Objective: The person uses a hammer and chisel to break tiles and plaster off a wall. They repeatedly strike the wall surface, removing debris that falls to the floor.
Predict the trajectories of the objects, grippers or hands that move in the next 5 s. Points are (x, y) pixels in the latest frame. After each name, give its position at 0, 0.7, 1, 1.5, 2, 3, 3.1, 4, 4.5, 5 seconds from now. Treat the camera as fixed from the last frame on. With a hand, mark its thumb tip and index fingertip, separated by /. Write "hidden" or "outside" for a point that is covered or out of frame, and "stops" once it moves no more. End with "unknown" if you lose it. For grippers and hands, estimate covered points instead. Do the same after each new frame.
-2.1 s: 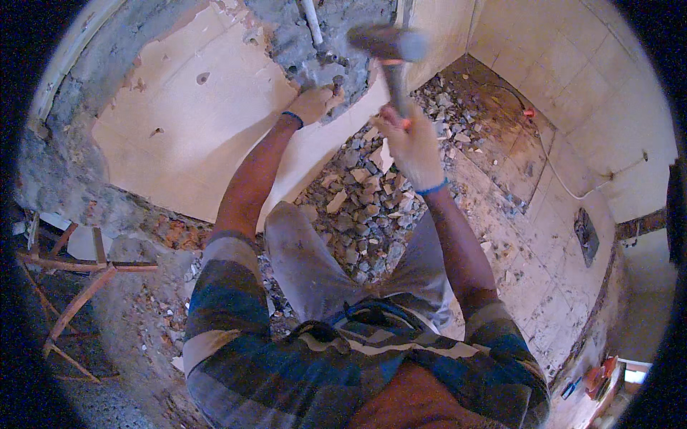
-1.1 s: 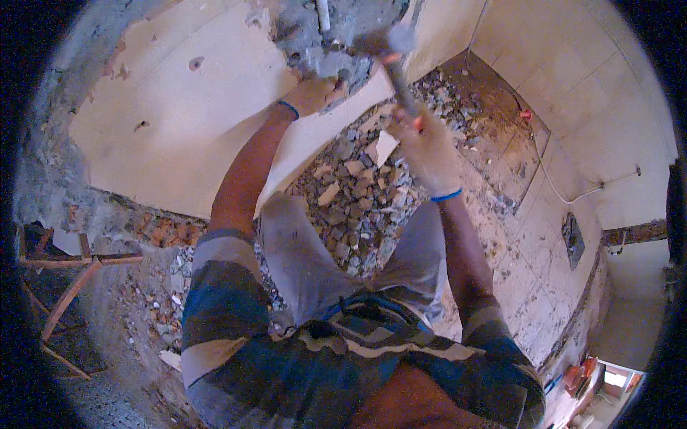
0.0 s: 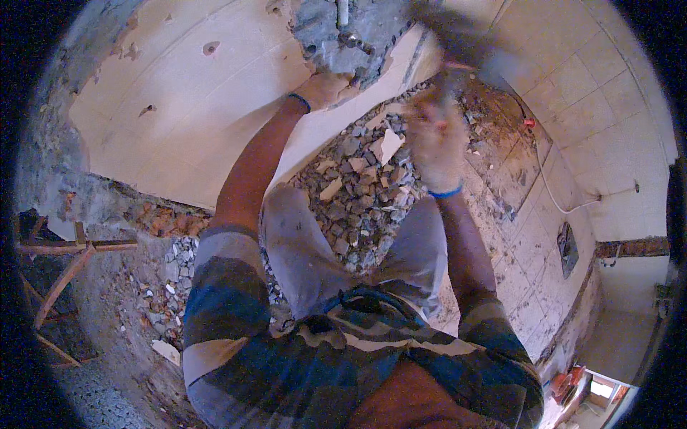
club hammer with orange and black handle: (445, 82) (415, 215) (426, 237) (375, 192) (369, 218) (369, 218) (369, 218) (351, 199) (353, 203) (356, 214)
steel chisel: (355, 78) (341, 102) (339, 96) (305, 80) (318, 84) (317, 84) (317, 84) (230, 45) (396, 4) outside
left hand: (354, 88)/(342, 90) (334, 112)/(343, 113) (332, 109)/(326, 100) (321, 88)/(317, 81) (328, 87)/(321, 83) (323, 93)/(321, 86) (324, 93)/(321, 87) (236, 30)/(239, 30) outside outside
right hand: (402, 114)/(412, 99) (414, 235)/(424, 236) (429, 259)/(438, 262) (396, 209)/(401, 203) (417, 303)/(412, 298) (403, 203)/(414, 196) (390, 206)/(402, 200) (351, 218)/(357, 212) (352, 216)/(360, 216) (353, 228)/(361, 224)

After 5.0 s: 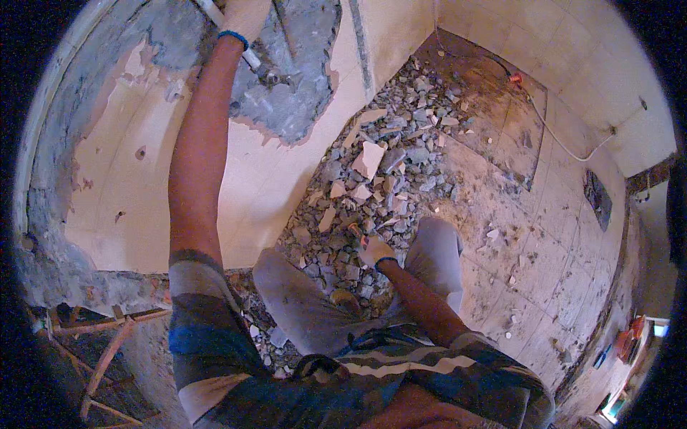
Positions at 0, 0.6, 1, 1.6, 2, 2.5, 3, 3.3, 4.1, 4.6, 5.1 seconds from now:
club hammer with orange and black handle: (360, 236) (359, 238) (359, 236) (439, 79) (340, 9) outside (362, 9) outside (334, 11) (384, 25) (346, 24)
steel chisel: (282, 19) (312, 29) (314, 27) (322, 28) (325, 28) (325, 33) (325, 31) (322, 32) (319, 31) (317, 28) (317, 35)
left hand: outside (313, 24)/(312, 18) (314, 29)/(303, 27) (324, 27)/(323, 22) (325, 28)/(324, 24) (327, 28)/(323, 29) (315, 28)/(329, 25) (326, 29)/(323, 27) (319, 27)/(304, 32) (318, 27)/(305, 29) (316, 27)/(311, 26)
right hand: (359, 251)/(367, 244) (360, 252)/(371, 244) (359, 252)/(367, 245) (408, 127)/(420, 108) (344, 41)/(365, 32) (356, 16)/(377, 10) (351, 43)/(375, 34) (339, 9)/(359, 5) (335, 33)/(354, 28) outside (345, 57)/(365, 54)

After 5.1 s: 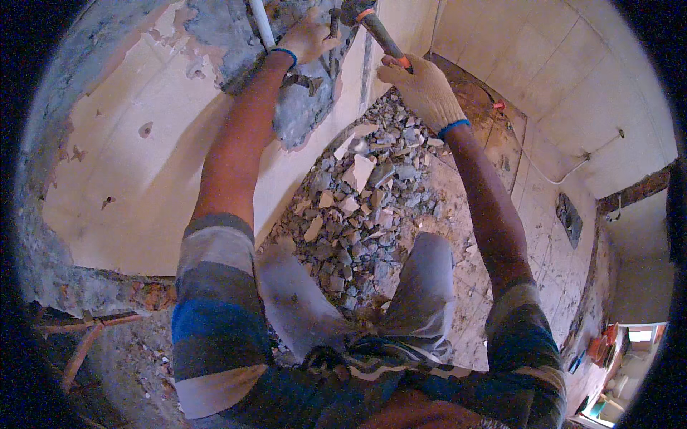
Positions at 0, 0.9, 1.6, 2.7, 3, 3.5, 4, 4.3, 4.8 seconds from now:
club hammer with orange and black handle: (384, 40) (464, 101) (490, 18) outside outside outside (441, 20) outside (434, 26)
steel chisel: (334, 43) (334, 7) (350, 14) (347, 4) (347, 6) (343, 3) stops
left hand: (336, 35)/(328, 34) (328, 18)/(341, 10) (356, 12)/(334, 12) (354, 6)/(339, 4) (355, 8)/(337, 7) (353, 9)/(334, 3) (351, 9)/(329, 5) (352, 9)/(334, 3) (348, 13)/(337, 6)
right hand: (379, 70)/(391, 71) (449, 142)/(451, 139) (463, 37)/(460, 36) (378, 18)/(394, 18) outside (383, 15)/(399, 21) outside (380, 10)/(395, 9) outside

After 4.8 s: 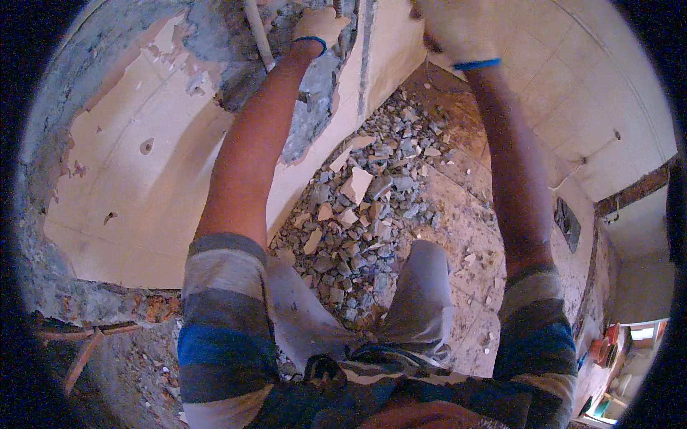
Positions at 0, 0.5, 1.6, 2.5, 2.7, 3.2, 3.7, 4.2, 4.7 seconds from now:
club hammer with orange and black handle: (430, 41) (435, 34) (403, 6) (382, 2) (393, 3) (388, 8) (427, 49) (408, 8) (380, 13)
right hand: outside outside (380, 11)/(394, 15) (374, 28)/(392, 26) (382, 20)/(400, 22) (371, 21)/(388, 20) outside (382, 7)/(398, 6) (369, 36)/(379, 26)

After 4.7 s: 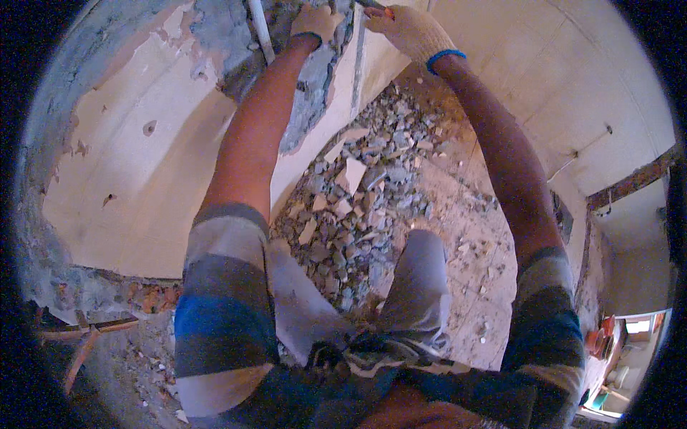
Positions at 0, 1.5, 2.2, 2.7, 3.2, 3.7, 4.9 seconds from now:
club hammer with orange and black handle: (376, 6) (431, 233) (434, 232) (436, 227) (432, 44) (361, 4) (428, 222)
steel chisel: (333, 13) (331, 30) (332, 25) (331, 26) (335, 17) (336, 15) (338, 41)
right hand: (365, 28)/(374, 19) (427, 258)/(430, 261) (430, 255)/(432, 259) (431, 250)/(432, 252) (422, 79)/(424, 91) (358, 24)/(367, 26) (426, 236)/(429, 242)

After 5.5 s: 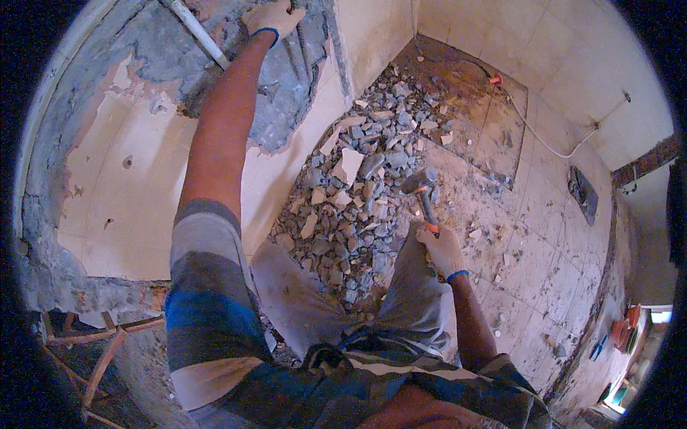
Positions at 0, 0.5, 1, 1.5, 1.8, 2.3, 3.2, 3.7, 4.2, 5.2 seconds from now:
club hammer with orange and black handle: (427, 208) (426, 207) (417, 205) (413, 205) (391, 141) (314, 9) (401, 200) (407, 200) (401, 206) (402, 205)
steel chisel: (298, 34) (297, 24) (300, 19) (305, 25) (308, 26) (310, 52) (359, 153) (352, 152) stops
left hand: (300, 7)/(285, 10) (301, 10)/(286, 9) (304, 11)/(291, 8) (306, 17)/(296, 15) (306, 18)/(297, 17) (310, 23)/(297, 19) (328, 46)/(310, 43) (359, 177)/(358, 176) (360, 177)/(359, 177) (362, 172)/(363, 165)
right hand: (420, 232)/(427, 234) (419, 230)/(423, 231) (414, 229)/(419, 228) (410, 225)/(417, 227) (388, 169)/(398, 177) (313, 33)/(334, 36) (398, 180)/(397, 187) (414, 182)/(414, 191) (404, 185)/(405, 196) (405, 185)/(406, 194)

